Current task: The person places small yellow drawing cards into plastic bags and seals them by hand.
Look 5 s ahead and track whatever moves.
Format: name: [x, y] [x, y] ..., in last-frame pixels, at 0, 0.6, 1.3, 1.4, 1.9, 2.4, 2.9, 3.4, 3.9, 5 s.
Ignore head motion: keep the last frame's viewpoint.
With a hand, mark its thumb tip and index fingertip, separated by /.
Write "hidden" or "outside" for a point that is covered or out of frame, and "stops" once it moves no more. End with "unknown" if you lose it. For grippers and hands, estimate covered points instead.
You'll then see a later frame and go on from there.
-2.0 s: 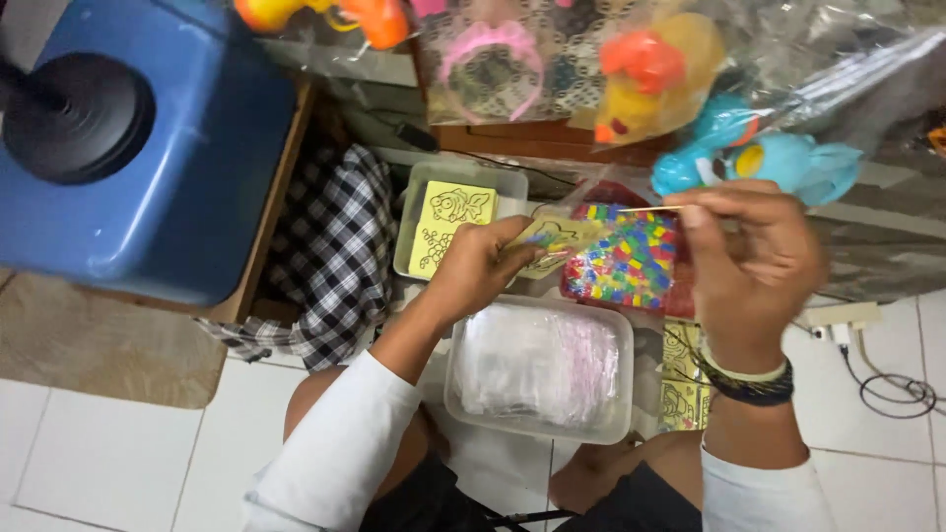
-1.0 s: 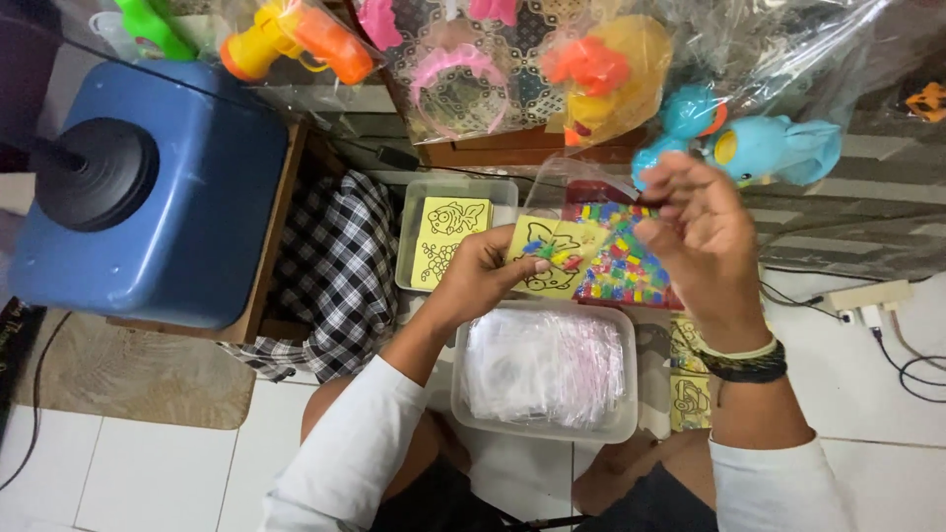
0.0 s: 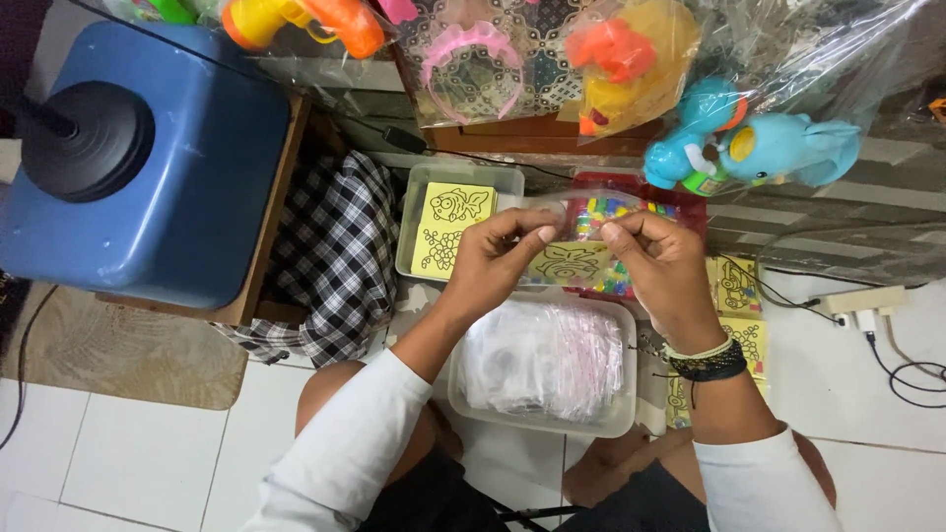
bagged yellow fish card with colored packets: [569, 263] [575, 268] [556, 252] [555, 252] [553, 252] [554, 253] [562, 252] [760, 257] [737, 325] [694, 344]
left hand: [556, 236]/[560, 222] [568, 264]/[577, 208] [543, 237]/[552, 207] [541, 239]/[550, 208] [532, 238]/[539, 221] [531, 234]/[533, 228] [529, 238]/[528, 227] [538, 279]/[546, 261] [490, 273]/[496, 259] [517, 370]/[524, 327]
right hand: [607, 231]/[602, 240] [623, 215]/[610, 234] [590, 241]/[594, 217] [591, 240]/[593, 220] [590, 237]/[593, 227] [593, 240]/[594, 235] [595, 242]/[607, 223] [797, 257]/[810, 237] [754, 331]/[761, 324] [789, 257]/[790, 245]

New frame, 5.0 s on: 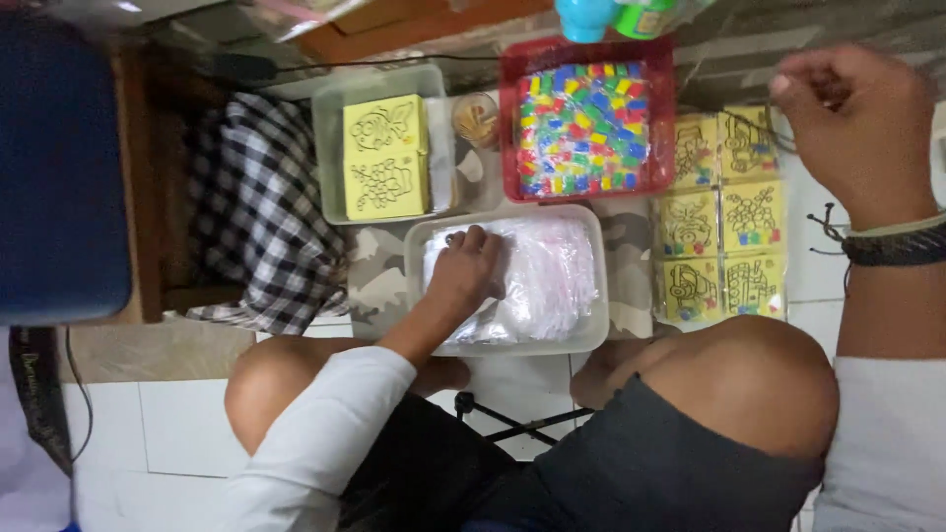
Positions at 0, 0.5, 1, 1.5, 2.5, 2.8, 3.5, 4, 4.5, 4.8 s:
clear plastic bag: hidden hidden [490, 213] [485, 208] [285, 93] [245, 88] [228, 87] [250, 89] [407, 166] [450, 182]
yellow card with grape drawing: [384, 183] [384, 183] [384, 183] [384, 183] [384, 183] [384, 183] [384, 183] [371, 196] [520, 95] [525, 72]
left hand: [495, 291]/[494, 244] [479, 265]/[491, 248] [466, 259]/[477, 234] [470, 222]/[475, 211] [285, 148]/[286, 128] [261, 145]/[255, 124] [242, 144]/[239, 124] [254, 143]/[253, 123] [380, 185]/[386, 176] [432, 213]/[438, 201]
right hand: [790, 89]/[792, 72] [529, 216]/[519, 203] [522, 189]/[525, 179] [492, 233]/[494, 191] [426, 187]/[414, 164] [408, 202]/[400, 149] [427, 186]/[431, 166] [397, 172]/[385, 143] [599, 82]/[613, 83] [609, 67]/[627, 72]

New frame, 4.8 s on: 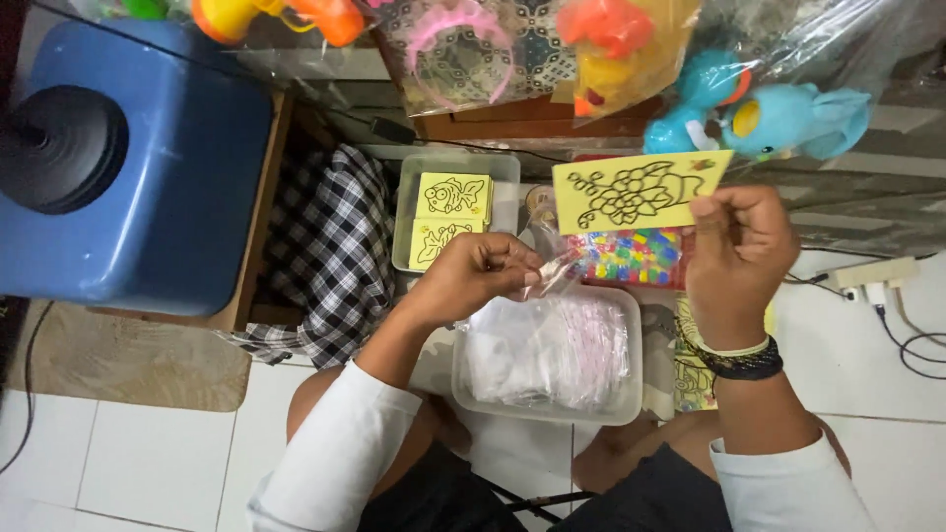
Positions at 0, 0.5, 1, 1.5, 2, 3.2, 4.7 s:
clear plastic bag: [551, 259] [567, 271] [571, 253] [558, 283] [533, 229] [551, 231] [565, 234]
yellow card with grape drawing: [639, 192] [614, 225] [564, 255] [550, 291] [520, 242] [539, 244] [558, 246]
strip of colored sand packets: hidden hidden hidden hidden hidden [652, 196] [561, 246]
left hand: [531, 281]/[537, 271] [538, 278]/[549, 270] [540, 276]/[541, 269] [551, 295]/[554, 284] [514, 254]/[515, 232] [525, 254]/[521, 252] [542, 260]/[542, 255]
right hand: [699, 200]/[712, 206] [675, 215]/[683, 210] [605, 250]/[612, 235] [587, 265]/[589, 264] [647, 229]/[650, 222] [700, 197]/[720, 172] [667, 184]/[672, 169]

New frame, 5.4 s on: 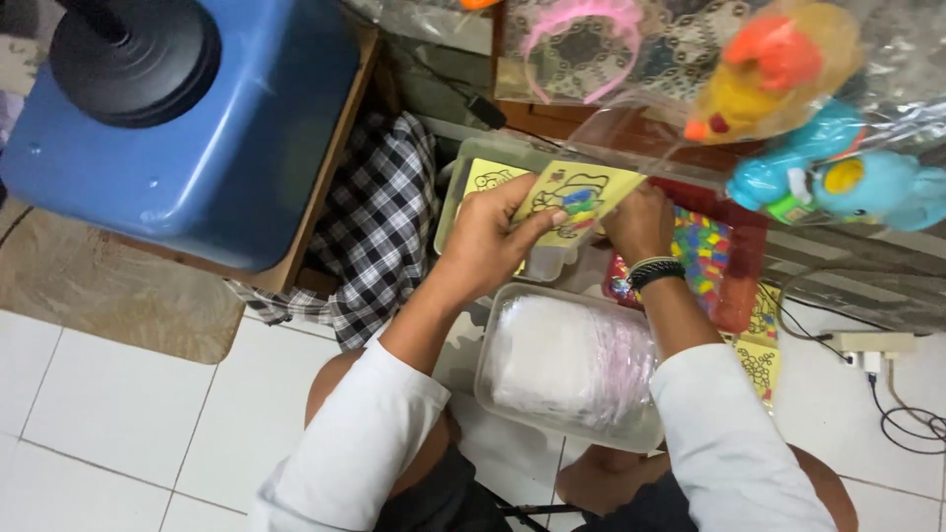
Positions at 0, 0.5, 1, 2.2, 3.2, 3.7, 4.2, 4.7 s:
clear plastic bag: [588, 185] [589, 178] [604, 179] [673, 234] [706, 252] [693, 261] [685, 259] [677, 261]
yellow card with grape drawing: [576, 199] [577, 193] [587, 196] [657, 245] [695, 266] [689, 268] [680, 268] [668, 278]
strip of colored sand packets: [579, 205] [580, 201] [594, 204] [661, 249] [689, 281] [690, 294] [673, 298] [658, 301]
left hand: [565, 218]/[559, 208] [561, 212]/[561, 198] [578, 211]/[577, 202] [641, 255]/[639, 246] [663, 282]/[658, 276] [676, 296]/[691, 241] [661, 245]/[670, 243] [658, 252]/[656, 164]
right hand: [612, 209]/[619, 200] [653, 206]/[654, 203] [615, 215]/[631, 205] [857, 229]/[877, 215] [820, 224]/[797, 207] [748, 244]/[741, 244] [712, 248]/[708, 259] [731, 231]/[705, 249]

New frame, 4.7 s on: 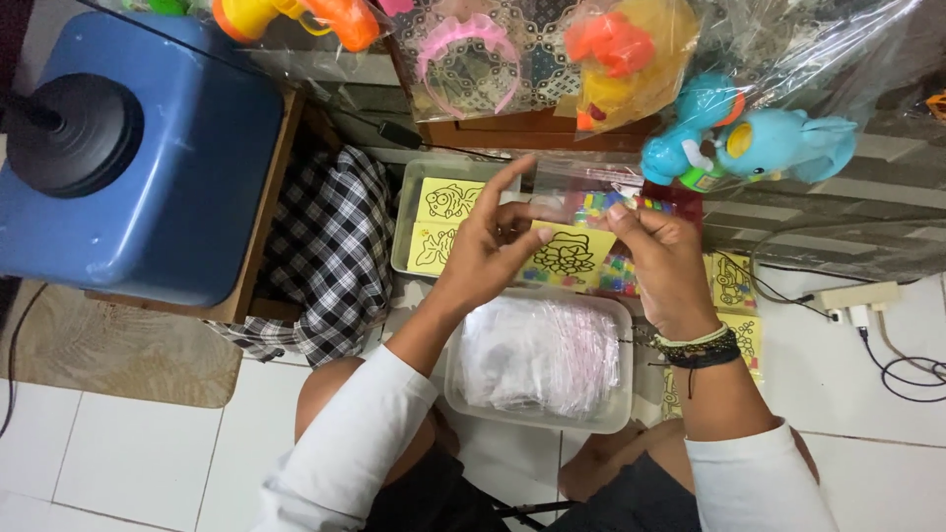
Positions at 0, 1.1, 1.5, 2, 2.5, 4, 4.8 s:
clear plastic bag: [571, 239] [548, 243] [544, 245] [552, 248] [644, 244] [704, 281] [704, 281]
yellow card with grape drawing: [566, 256] [548, 243] [544, 245] [552, 248] [644, 244] [704, 281] [704, 281]
strip of colored sand packets: [559, 278] [536, 264] [532, 263] [542, 278] [654, 285] [677, 299] hidden
left hand: [548, 234]/[529, 158] [535, 232]/[543, 205] [525, 229]/[524, 220] [518, 234]/[515, 227] [535, 262]/[545, 236] [509, 320]/[515, 303] [523, 334]/[528, 330]
right hand: [614, 206]/[600, 226] [581, 237]/[586, 216] [578, 238]/[584, 231] [587, 238]/[596, 213] [693, 241]/[701, 221] [719, 275]/[715, 276] [581, 316]/[577, 280]

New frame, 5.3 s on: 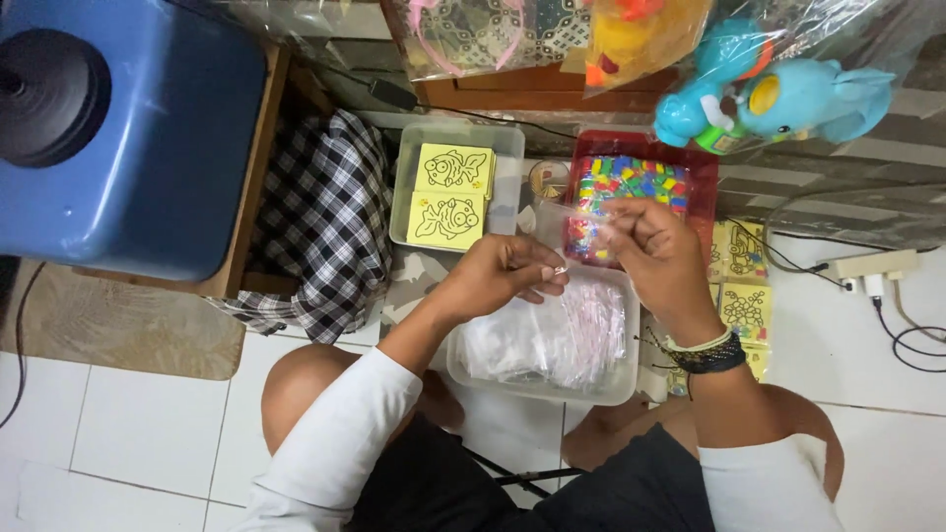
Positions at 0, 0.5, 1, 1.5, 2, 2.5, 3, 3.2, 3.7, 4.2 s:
clear plastic bag: [571, 241] [563, 237] [432, 130] [410, 109] [394, 99] [381, 90] [531, 208] [563, 241] [596, 250] [580, 237]
yellow card with fish drawing: [454, 168] [454, 168] [454, 168] [469, 184] [484, 200] [502, 218] [657, 164] [678, 162] [650, 186] [571, 243]
left hand: [549, 272]/[559, 264] [539, 266]/[544, 253] [446, 178]/[443, 166] [399, 160]/[394, 143] [385, 151]/[383, 136] [383, 143]/[380, 127] [514, 216]/[518, 208] [551, 245]/[555, 237] [563, 252]/[570, 236] [559, 256]/[558, 246]
right hand: [605, 233]/[602, 202] [567, 275]/[569, 238] [580, 219]/[578, 204] [475, 177]/[477, 165] [464, 156]/[469, 153] [515, 210]/[515, 194] [712, 180]/[717, 167] [731, 179]/[734, 169] [700, 185]/[710, 152] [609, 230]/[609, 218]

